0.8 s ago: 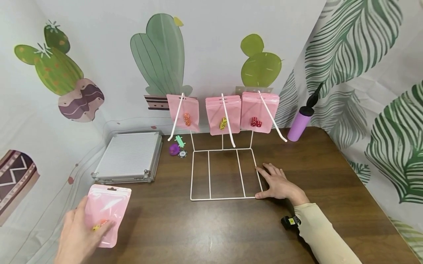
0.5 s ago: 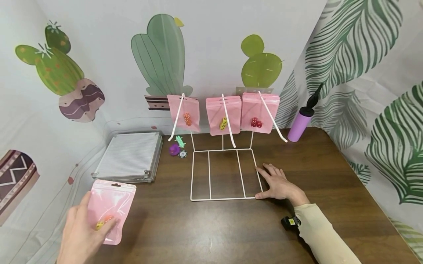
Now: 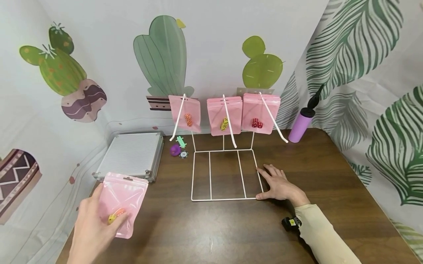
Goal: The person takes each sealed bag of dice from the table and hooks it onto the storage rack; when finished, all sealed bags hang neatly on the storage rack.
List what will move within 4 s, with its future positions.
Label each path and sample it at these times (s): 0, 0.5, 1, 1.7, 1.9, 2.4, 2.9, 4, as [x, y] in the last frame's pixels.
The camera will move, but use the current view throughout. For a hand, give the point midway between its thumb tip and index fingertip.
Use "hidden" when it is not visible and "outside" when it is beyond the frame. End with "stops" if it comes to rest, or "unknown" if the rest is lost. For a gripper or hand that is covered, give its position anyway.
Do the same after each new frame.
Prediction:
pink sealed bag with yellow and orange dice: [122, 204] [137, 193] [152, 180] [161, 167] [164, 165] [167, 163] [167, 162] [185, 116]
left hand: [114, 201] [130, 190] [146, 177] [156, 164] [158, 162] [161, 160] [161, 158] [182, 113]

